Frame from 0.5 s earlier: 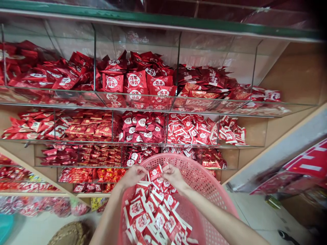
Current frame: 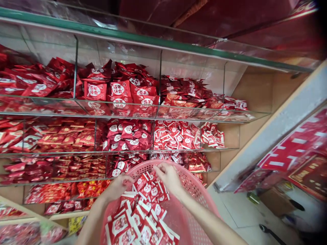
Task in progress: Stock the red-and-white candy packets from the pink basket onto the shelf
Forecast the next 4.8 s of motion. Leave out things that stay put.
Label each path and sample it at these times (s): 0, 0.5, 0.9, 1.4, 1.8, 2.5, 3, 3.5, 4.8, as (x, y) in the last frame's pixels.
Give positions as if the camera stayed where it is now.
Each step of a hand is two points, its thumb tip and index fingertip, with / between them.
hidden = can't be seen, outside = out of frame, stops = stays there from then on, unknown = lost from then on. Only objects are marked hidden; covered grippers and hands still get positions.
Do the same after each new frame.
pink plastic basket: (161, 207) (164, 204) (165, 210) (167, 212) (167, 213) (166, 213) (165, 210) (165, 210) (168, 215)
red-and-white candy packet: hidden hidden (189, 141) (174, 159) (167, 181) (161, 183) hidden hidden hidden
red-and-white candy packet: hidden hidden hidden hidden hidden hidden hidden (176, 135) (164, 180)
right hand: (155, 166)/(157, 172) (187, 141)/(189, 131) (189, 140)/(189, 138) (179, 152)/(180, 157) (168, 176)/(172, 180) (164, 179)/(165, 181) (164, 177)/(168, 181) (182, 143)/(175, 142) (169, 178)/(171, 178)

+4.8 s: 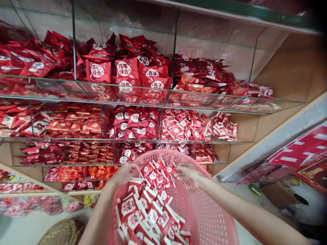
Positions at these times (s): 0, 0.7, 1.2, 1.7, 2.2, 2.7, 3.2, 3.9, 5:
red-and-white candy packet: hidden hidden hidden hidden (173, 133) (175, 133) (159, 151) (158, 162) hidden
right hand: (175, 167)/(177, 168) (169, 169)/(171, 170) (185, 132)/(184, 134) (182, 129)/(180, 131) (173, 130)/(177, 135) (173, 132)/(173, 136) (168, 151)/(169, 154) (162, 156)/(160, 159) (194, 125)/(193, 126)

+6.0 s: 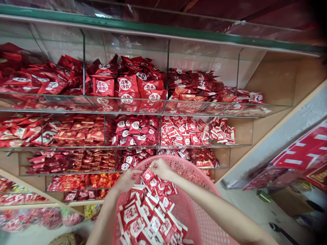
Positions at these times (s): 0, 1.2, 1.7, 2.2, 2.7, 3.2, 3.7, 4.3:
red-and-white candy packet: hidden (185, 135) (170, 158) (157, 166) hidden hidden hidden hidden
red-and-white candy packet: hidden hidden hidden hidden hidden hidden (186, 137) (170, 162)
left hand: (134, 181)/(142, 172) (137, 180)/(144, 173) (135, 181)/(144, 173) (134, 181)/(143, 173) (139, 178)/(144, 173) (140, 178)/(144, 173) (136, 179)/(143, 173) (135, 180)/(143, 174)
right hand: (151, 169)/(150, 172) (189, 135)/(185, 138) (177, 151)/(175, 154) (161, 160)/(159, 162) (170, 147)/(171, 152) (174, 139)/(181, 139) (186, 139)/(190, 140) (174, 163)/(176, 159)

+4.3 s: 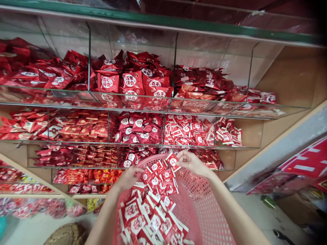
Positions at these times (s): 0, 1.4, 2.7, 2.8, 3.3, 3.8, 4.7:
red-and-white candy packet: hidden hidden (199, 131) (198, 131) (192, 136) (162, 180) (153, 183)
right hand: (176, 163)/(178, 159) (177, 163)/(174, 163) (197, 136)/(198, 134) (199, 133)/(197, 130) (200, 134)/(201, 135) (164, 179)/(167, 177) (160, 185)/(158, 183)

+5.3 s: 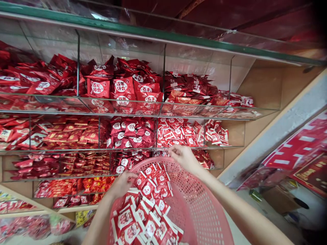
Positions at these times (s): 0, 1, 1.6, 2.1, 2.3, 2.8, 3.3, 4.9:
red-and-white candy packet: hidden (176, 133) (167, 153) (163, 178) (162, 180) (158, 181) hidden hidden
right hand: (171, 152)/(169, 155) (177, 135)/(177, 132) (177, 152)/(176, 155) (170, 175)/(172, 177) (169, 178)/(171, 181) (164, 183)/(165, 182) (167, 173)/(171, 180) unknown

